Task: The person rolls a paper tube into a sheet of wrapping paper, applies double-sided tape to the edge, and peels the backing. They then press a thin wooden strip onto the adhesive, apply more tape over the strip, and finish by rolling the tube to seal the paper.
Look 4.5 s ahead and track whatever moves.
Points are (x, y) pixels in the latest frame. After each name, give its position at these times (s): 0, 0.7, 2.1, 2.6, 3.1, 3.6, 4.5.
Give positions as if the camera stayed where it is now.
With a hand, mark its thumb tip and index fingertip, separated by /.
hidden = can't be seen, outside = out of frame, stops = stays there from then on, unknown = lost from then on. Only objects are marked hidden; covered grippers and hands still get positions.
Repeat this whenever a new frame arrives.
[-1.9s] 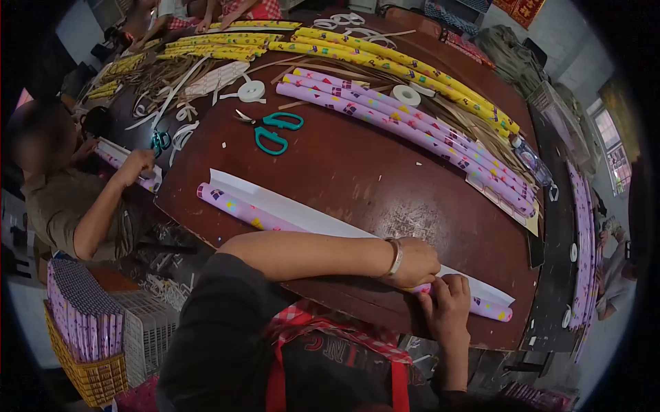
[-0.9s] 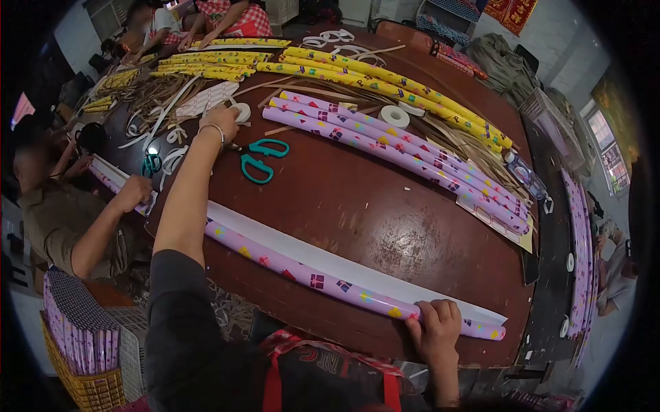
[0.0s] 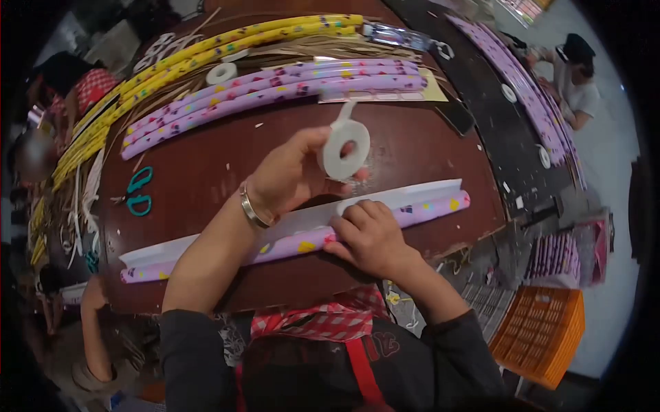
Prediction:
white double-sided tape roll: (346, 149) (402, 193) (401, 201) (386, 203) (385, 200) (378, 204) (367, 188)
purple patterned wrapping paper roll: (294, 237) (359, 229) (382, 222) (377, 224) (376, 225) (379, 231) (373, 230)
left hand: (322, 127)/(356, 141) (392, 185)/(389, 207) (394, 216)/(386, 217) (381, 214)/(374, 218) (380, 219)/(374, 212) (382, 226)/(373, 207) (373, 206)/(361, 191)
right hand: (330, 247)/(337, 226) (420, 218)/(431, 197) (425, 207)/(429, 201) (434, 196)/(437, 194) (446, 189)/(447, 188) (452, 188)/(454, 189) (459, 183)/(462, 184)

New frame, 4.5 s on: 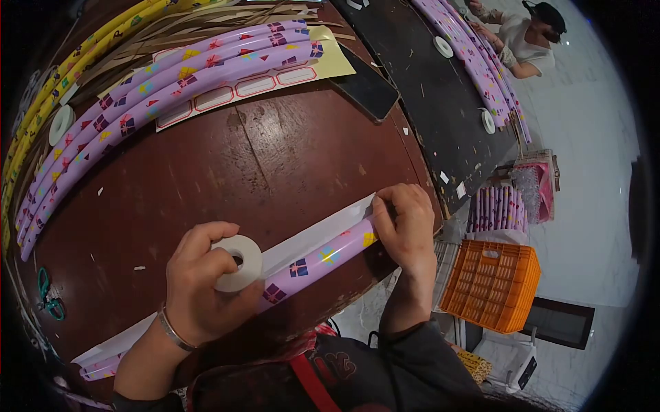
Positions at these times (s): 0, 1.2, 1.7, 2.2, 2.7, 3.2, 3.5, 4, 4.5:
white double-sided tape roll: (236, 263) (235, 266) (236, 265) (236, 264) (236, 263) (236, 263) (234, 264) (222, 249) (245, 259)
purple patterned wrapping paper roll: (267, 290) (272, 289) (273, 288) (271, 287) (269, 287) (271, 287) (267, 290) (250, 297) (267, 302)
left hand: (252, 282)/(230, 271) (249, 285)/(229, 276) (249, 282)/(230, 273) (251, 285)/(231, 272) (251, 281)/(231, 272) (251, 280)/(232, 272) (249, 285)/(229, 273) (245, 266)/(222, 256) (265, 287)/(243, 270)
right hand: (377, 201)/(381, 201) (374, 199)/(377, 196) (372, 199)/(376, 195) (375, 199)/(377, 196) (378, 196)/(383, 194) (368, 222)/(374, 210) (338, 251)/(351, 216) (338, 249)/(348, 216) (336, 247)/(351, 208)

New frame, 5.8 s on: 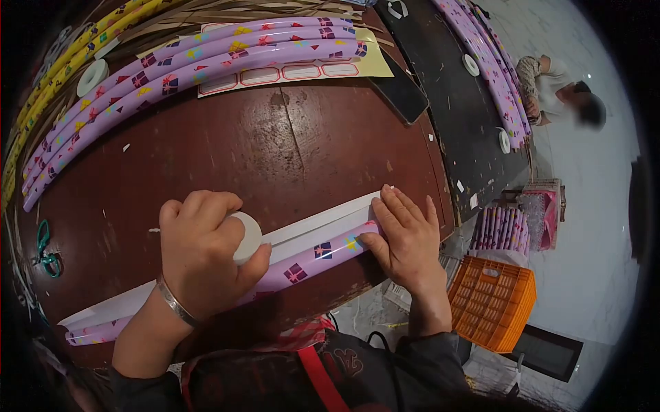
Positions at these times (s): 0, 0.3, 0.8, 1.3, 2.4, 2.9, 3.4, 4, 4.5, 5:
white double-sided tape roll: (241, 236) (239, 229) (253, 209) (384, 134) (427, 119) (416, 107) (247, 187) (212, 228) (210, 243) (196, 254)
purple patterned wrapping paper roll: (273, 273) (269, 274) (260, 269) (261, 266) (264, 269) (262, 260) (258, 261) (258, 264) (265, 263) (267, 265)
left hand: (254, 252)/(233, 239) (252, 245)/(233, 231) (272, 213)/(250, 208) (401, 90)/(402, 120) (448, 88)/(441, 111) (438, 76)/(436, 104) (213, 146)/(253, 165) (191, 206)/(227, 226) (206, 246)/(202, 256) (208, 260)/(197, 266)
right hand: (361, 236)/(379, 200) (355, 236)/(377, 198) (358, 233)/(378, 209) (358, 235)/(376, 212) (356, 238)/(378, 211) (357, 235)/(382, 213) (359, 235)/(380, 213) (359, 240)/(386, 220) (366, 239)/(397, 196) (367, 236)/(389, 197)

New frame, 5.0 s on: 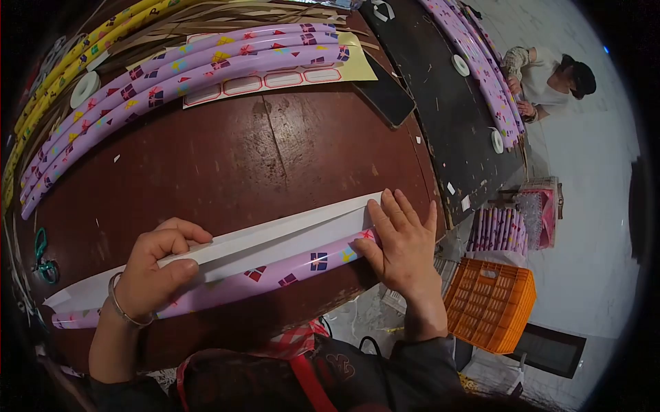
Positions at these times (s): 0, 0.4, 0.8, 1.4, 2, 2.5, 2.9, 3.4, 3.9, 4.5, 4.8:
white double-sided tape roll: (181, 262) (177, 253) (168, 253) (150, 242) (157, 246) (153, 235) (150, 228) (152, 237) (150, 246) (114, 251) (111, 256)
purple patterned wrapping paper roll: (254, 273) (255, 273) (257, 274) (262, 271) (266, 273) (262, 267) (260, 260) (257, 260) (259, 261) (241, 264) (238, 268)
left hand: (192, 267)/(183, 273) (189, 263)/(176, 266) (181, 274)/(161, 263) (168, 255)/(150, 246) (170, 258)/(152, 251) (166, 242)/(151, 233) (163, 235)/(148, 228) (167, 247)/(153, 239) (165, 257)/(149, 248) (124, 256)/(107, 252) (125, 261)/(107, 257)
right hand: (353, 242)/(375, 202) (354, 241)/(375, 202) (354, 239)/(374, 202) (354, 237)/(374, 202) (355, 235)/(375, 203) (348, 236)/(371, 200) (348, 233)/(370, 199) (346, 234)/(356, 208) (330, 243)/(353, 205) (330, 243)/(348, 205) (329, 243)/(347, 205)

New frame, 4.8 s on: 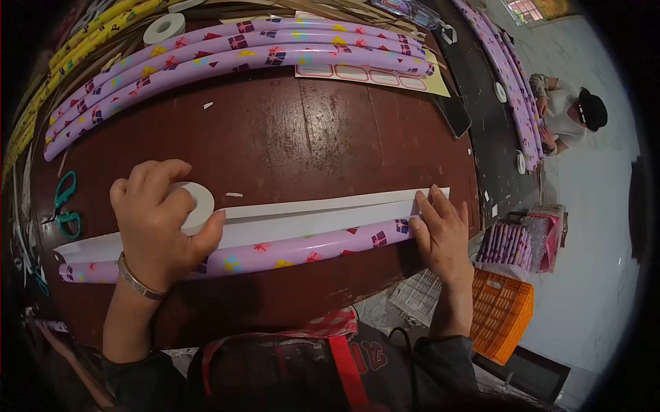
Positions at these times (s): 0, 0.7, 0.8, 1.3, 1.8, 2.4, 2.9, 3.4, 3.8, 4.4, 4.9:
white double-sided tape roll: (192, 207) (193, 210) (194, 210) (194, 207) (192, 210) (191, 210) (173, 221) (137, 231) (139, 229) (140, 225) (143, 225)
purple patterned wrapping paper roll: (311, 239) (313, 240) (314, 240) (315, 240) (311, 239) (296, 242) (281, 246) (269, 253) (265, 254) (258, 251) (254, 252)
left hand: (209, 214)/(186, 207) (205, 221)/(186, 215) (205, 220)/(186, 214) (207, 216)/(190, 209) (205, 216)/(189, 209) (205, 217)/(185, 213) (199, 232)/(164, 224) (157, 234)/(128, 239) (156, 236)/(134, 235) (159, 231)/(135, 227) (161, 233)/(138, 228)
right hand: (407, 223)/(420, 194) (409, 223)/(421, 195) (409, 221)/(421, 195) (409, 223)/(421, 196) (407, 220)/(415, 197) (338, 245)/(359, 200) (341, 247)/(359, 200) (342, 247)/(360, 201) (342, 246)/(361, 199) stops

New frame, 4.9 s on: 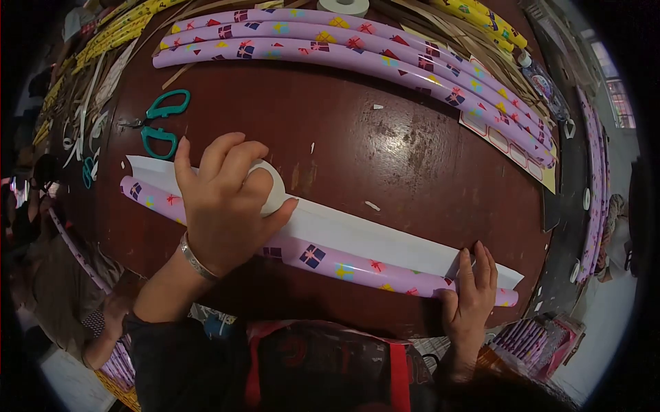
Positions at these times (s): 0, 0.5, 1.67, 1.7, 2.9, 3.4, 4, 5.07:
white double-sided tape roll: (263, 188) (262, 189) (250, 187) (250, 187) (151, 190) (131, 174) (137, 166) (154, 182)
purple patterned wrapping paper roll: (350, 257) (320, 251) (294, 244) (294, 244) (288, 242) (283, 240) (280, 238) (316, 255)
left hand: (277, 204)/(258, 191) (278, 206)/(255, 194) (250, 225)/(235, 196) (248, 225)/(235, 196) (168, 211)/(144, 190) (144, 179)/(121, 176) (150, 171)/(127, 169) (166, 195)/(144, 189)
right hand: (438, 287)/(464, 252) (316, 284)/(327, 230) (305, 276)/(308, 229) (305, 276)/(308, 229) (310, 276)/(310, 228) (307, 274)/(311, 228) (309, 275)/(310, 228) (348, 290)/(349, 251)

